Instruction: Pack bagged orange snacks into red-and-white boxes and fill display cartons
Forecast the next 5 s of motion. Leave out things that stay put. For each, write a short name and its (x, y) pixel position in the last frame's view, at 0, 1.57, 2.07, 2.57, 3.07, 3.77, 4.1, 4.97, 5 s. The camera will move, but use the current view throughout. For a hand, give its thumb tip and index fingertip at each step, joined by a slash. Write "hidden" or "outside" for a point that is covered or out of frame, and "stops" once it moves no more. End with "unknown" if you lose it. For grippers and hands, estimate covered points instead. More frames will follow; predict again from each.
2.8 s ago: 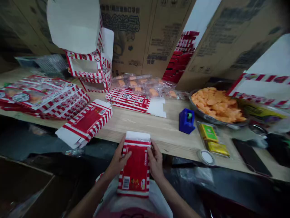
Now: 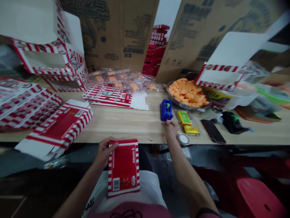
red-and-white striped snack box: (124, 167) (113, 144) outside outside stops
red-and-white striped snack box: (59, 127) (59, 127) (57, 126) (57, 131) (63, 137) (116, 147) (119, 157) (117, 164) (117, 164)

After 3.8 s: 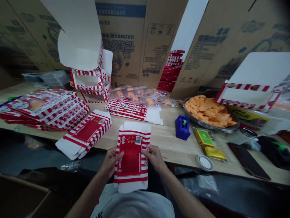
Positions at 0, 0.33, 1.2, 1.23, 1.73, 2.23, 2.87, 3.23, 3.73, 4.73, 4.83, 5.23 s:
red-and-white striped snack box: (132, 156) (134, 168) (132, 175) (131, 175) (131, 180) (130, 179) (135, 176) (134, 172) (125, 163) (124, 175) (125, 169) (134, 149)
left hand: (127, 153)/(127, 151) (129, 162)/(131, 154) (125, 150)/(126, 141) (125, 150)/(126, 142) (125, 156)/(125, 155) (124, 153)/(128, 151) (129, 153)/(128, 150) (130, 148)/(128, 144) (129, 136)/(127, 134) (136, 150)/(136, 150) (129, 139)/(129, 138) (127, 152)/(127, 136)
right hand: (142, 148)/(141, 150) (146, 147)/(149, 143) (143, 152)/(142, 146) (143, 152)/(142, 147) (140, 156)/(141, 156) (141, 153)/(141, 155) (187, 130)/(186, 131) unknown

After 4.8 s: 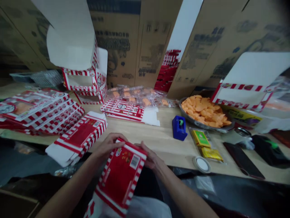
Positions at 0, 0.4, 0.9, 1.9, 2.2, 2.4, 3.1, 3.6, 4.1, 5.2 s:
red-and-white striped snack box: (120, 176) (130, 151) (122, 147) (119, 147) (121, 148) (121, 148) (120, 147) (129, 177) (125, 184) (125, 184)
clear bag of orange snacks: (147, 101) (147, 101) (146, 100) (148, 134) (149, 135) (148, 136) hidden hidden hidden hidden
left hand: (125, 142)/(125, 141) (123, 154)/(123, 138) (120, 152)/(123, 138) (126, 155)/(119, 134) (126, 158)/(122, 135) (125, 159)/(123, 135) (126, 156)/(121, 133) (124, 163)/(121, 149) (118, 156)/(115, 152) (122, 155)/(120, 159)
right hand: (140, 147)/(132, 150) (135, 142)/(134, 141) (148, 108)/(144, 107) (136, 127)/(133, 127) (136, 131)/(132, 132) (139, 129)/(134, 130) (138, 140)/(141, 137) (141, 159)/(140, 151) (135, 157)/(136, 154) (132, 155)/(137, 158)

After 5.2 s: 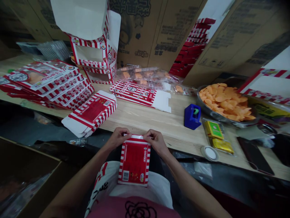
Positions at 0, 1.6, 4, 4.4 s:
red-and-white striped snack box: (135, 160) (139, 161) (35, 74) (35, 74)
left hand: (132, 136)/(130, 139) (139, 141)/(137, 137) (54, 82)/(45, 71) (101, 118)/(85, 99)
right hand: (142, 137)/(146, 140) (192, 125)/(193, 130) (99, 96)/(100, 96) (92, 95)/(94, 95)

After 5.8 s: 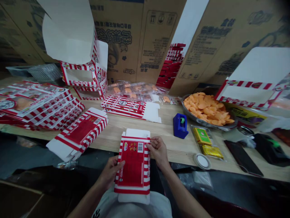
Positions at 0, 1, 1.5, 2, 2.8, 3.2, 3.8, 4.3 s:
red-and-white striped snack box: (134, 165) (132, 179) (134, 180) (132, 180) (133, 179) (133, 182) (137, 176) (125, 159)
left hand: (127, 161)/(130, 157) (126, 152)/(126, 151) (131, 147)/(125, 155) (127, 154)/(129, 152) (128, 154)/(131, 150) (129, 155)/(130, 154) (135, 154)/(132, 146) (128, 132)/(126, 129)
right hand: (146, 144)/(151, 139) (144, 152)/(141, 151) (138, 149)/(138, 151) (139, 155)/(139, 152) (142, 151)/(142, 154) (143, 158)/(141, 156) unknown

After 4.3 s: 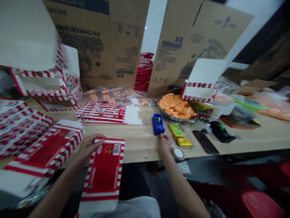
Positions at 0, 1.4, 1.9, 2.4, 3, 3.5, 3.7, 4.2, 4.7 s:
red-and-white striped snack box: (104, 173) (107, 149) (107, 150) (108, 151) (94, 152) (97, 154) (98, 153) (99, 153) (111, 176)
clear bag of orange snacks: (145, 102) (145, 102) (145, 101) (144, 100) (132, 139) (129, 139) (129, 139) hidden hidden
left hand: (105, 141)/(104, 138) (96, 148)/(86, 136) unknown

